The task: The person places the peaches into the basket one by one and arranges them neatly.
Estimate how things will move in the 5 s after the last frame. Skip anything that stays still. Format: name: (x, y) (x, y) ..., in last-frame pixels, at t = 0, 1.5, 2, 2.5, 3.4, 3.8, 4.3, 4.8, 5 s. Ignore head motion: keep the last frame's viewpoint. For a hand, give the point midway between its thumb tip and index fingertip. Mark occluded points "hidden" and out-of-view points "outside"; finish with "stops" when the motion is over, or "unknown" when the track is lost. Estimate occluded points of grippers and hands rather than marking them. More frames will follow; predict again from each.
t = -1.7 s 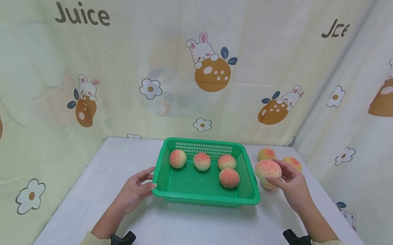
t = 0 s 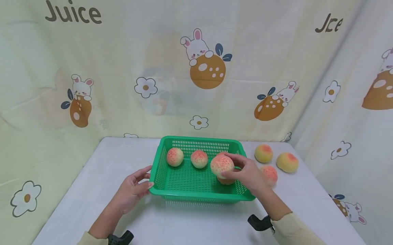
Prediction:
speckled pink and cream peach: (222, 166) (204, 167) (202, 169) (201, 171) stops
right hand: (228, 161) (210, 164) (208, 165) (208, 166) (205, 174) (206, 173) (206, 170) stops

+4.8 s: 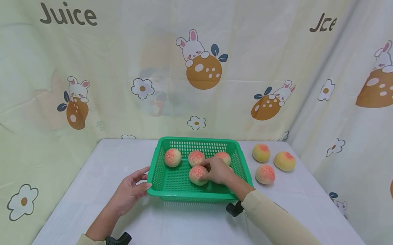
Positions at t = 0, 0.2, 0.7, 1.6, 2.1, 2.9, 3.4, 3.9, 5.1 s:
right hand: (204, 170) (205, 170) (211, 166) (250, 155) (264, 161) (271, 163) (269, 165) (270, 166) (268, 161)

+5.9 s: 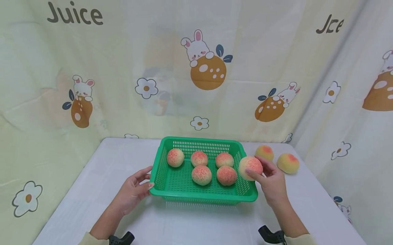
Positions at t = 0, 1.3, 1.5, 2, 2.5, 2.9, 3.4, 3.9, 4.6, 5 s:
pink and cream peach: (251, 168) (223, 166) (217, 168) (206, 169) (198, 167) (191, 167) (186, 168) (179, 169) (174, 171) (173, 172)
right hand: (256, 160) (228, 159) (222, 161) (210, 162) (202, 159) (197, 160) (189, 162) (184, 163) (178, 166) (178, 166)

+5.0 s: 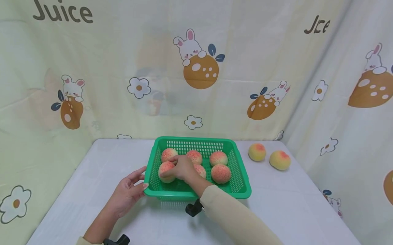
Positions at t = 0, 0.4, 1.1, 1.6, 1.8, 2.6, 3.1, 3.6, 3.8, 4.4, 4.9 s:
right hand: (172, 166) (173, 165) (174, 167) (175, 166) (176, 165) (187, 162) (202, 157) (221, 152) (229, 152) (253, 148) (271, 148)

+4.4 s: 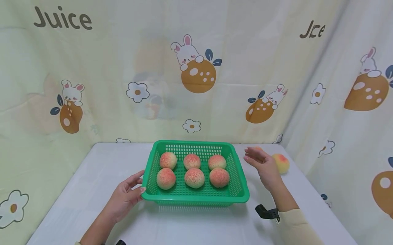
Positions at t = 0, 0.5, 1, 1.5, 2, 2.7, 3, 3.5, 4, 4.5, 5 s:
large yellow peach with red blush: (281, 163) (281, 163) (281, 163) (278, 163) (278, 162) (277, 163) (277, 164) (276, 164) (272, 165) (267, 167) (263, 170)
right hand: (250, 151) (269, 151) (281, 151) (286, 154) (282, 156) (282, 156) (281, 157) (279, 156) (276, 158) (271, 162) (268, 164)

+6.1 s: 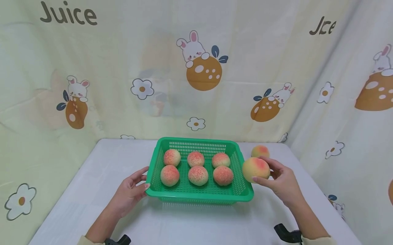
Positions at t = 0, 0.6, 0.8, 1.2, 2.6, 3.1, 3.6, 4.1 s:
large yellow peach with red blush: (256, 170) (243, 171) (239, 172) (231, 173) (210, 174) (202, 174) (197, 175) (192, 176)
right hand: (260, 165) (248, 167) (244, 167) (237, 168) (215, 169) (209, 169) (203, 170) (197, 172)

